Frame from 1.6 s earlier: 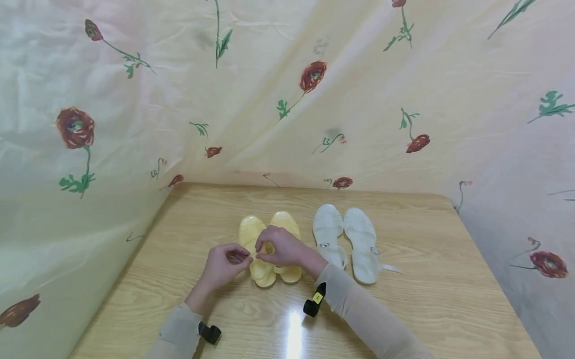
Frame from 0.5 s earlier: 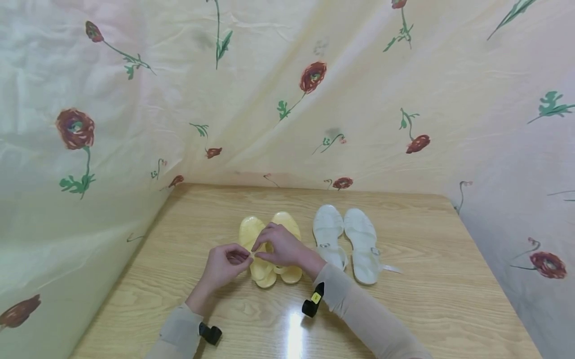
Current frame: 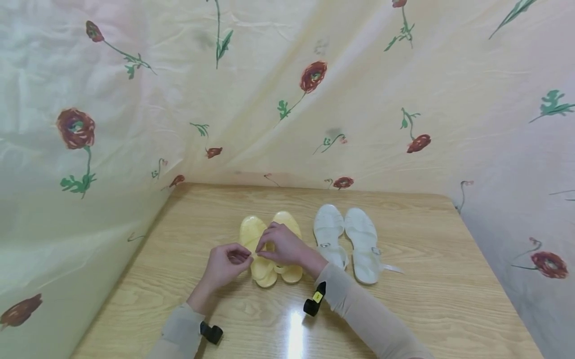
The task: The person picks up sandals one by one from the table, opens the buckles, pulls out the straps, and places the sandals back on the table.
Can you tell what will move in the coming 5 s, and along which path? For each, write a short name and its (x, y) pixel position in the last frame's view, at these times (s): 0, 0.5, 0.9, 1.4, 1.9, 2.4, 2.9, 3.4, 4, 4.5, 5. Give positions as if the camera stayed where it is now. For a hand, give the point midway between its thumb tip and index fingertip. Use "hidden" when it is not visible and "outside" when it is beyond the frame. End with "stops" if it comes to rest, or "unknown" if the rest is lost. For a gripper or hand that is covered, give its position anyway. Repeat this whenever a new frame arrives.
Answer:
yellow sandal: (257, 251) (258, 251) (258, 251) (257, 251) (258, 251) (258, 251) (252, 244) (244, 227) stops
left hand: (261, 258) (261, 258) (261, 258) (261, 258) (259, 256) (250, 236) (254, 225) (250, 208) (263, 208) (300, 254) (304, 254)
right hand: (266, 253) (265, 253) (267, 254) (269, 255) (275, 241) (274, 225) (269, 227) (263, 207) (289, 210) (312, 255) (308, 254)

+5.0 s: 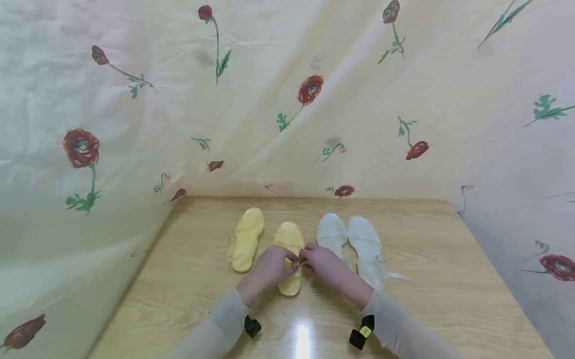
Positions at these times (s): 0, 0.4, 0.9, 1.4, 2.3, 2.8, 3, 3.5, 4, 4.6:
left hand: (308, 264) (307, 269) (306, 266) (305, 268) (303, 277) (303, 273) (303, 275) (303, 274) (301, 276) (299, 277)
right hand: (312, 264) (313, 270) (307, 268) (308, 269) (307, 278) (305, 274) (304, 275) (302, 275) (300, 277) (299, 279)

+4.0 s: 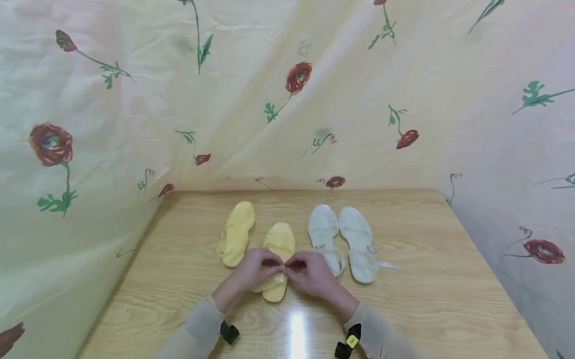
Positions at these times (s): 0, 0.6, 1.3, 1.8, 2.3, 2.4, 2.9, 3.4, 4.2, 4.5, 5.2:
left hand: (294, 268) (292, 270) (292, 269) (293, 267) (291, 267) (292, 268) (291, 267) (292, 262) stops

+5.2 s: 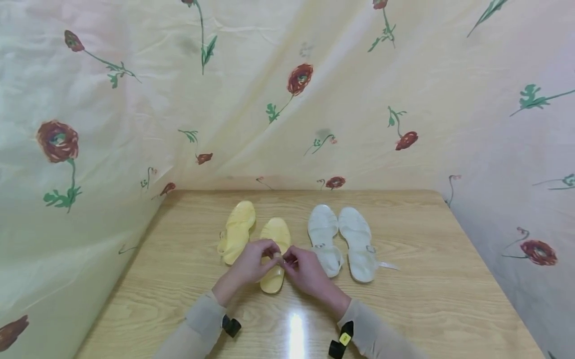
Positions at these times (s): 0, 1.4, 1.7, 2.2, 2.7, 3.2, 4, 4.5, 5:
right hand: (290, 262) (291, 263) (290, 263) (291, 263) (291, 262) (292, 261) (292, 261) (295, 251) (300, 238)

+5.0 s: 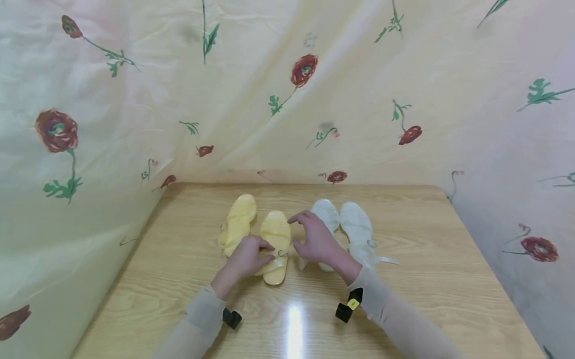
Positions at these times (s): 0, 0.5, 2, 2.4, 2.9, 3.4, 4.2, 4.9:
right hand: (300, 231) (289, 254) stops

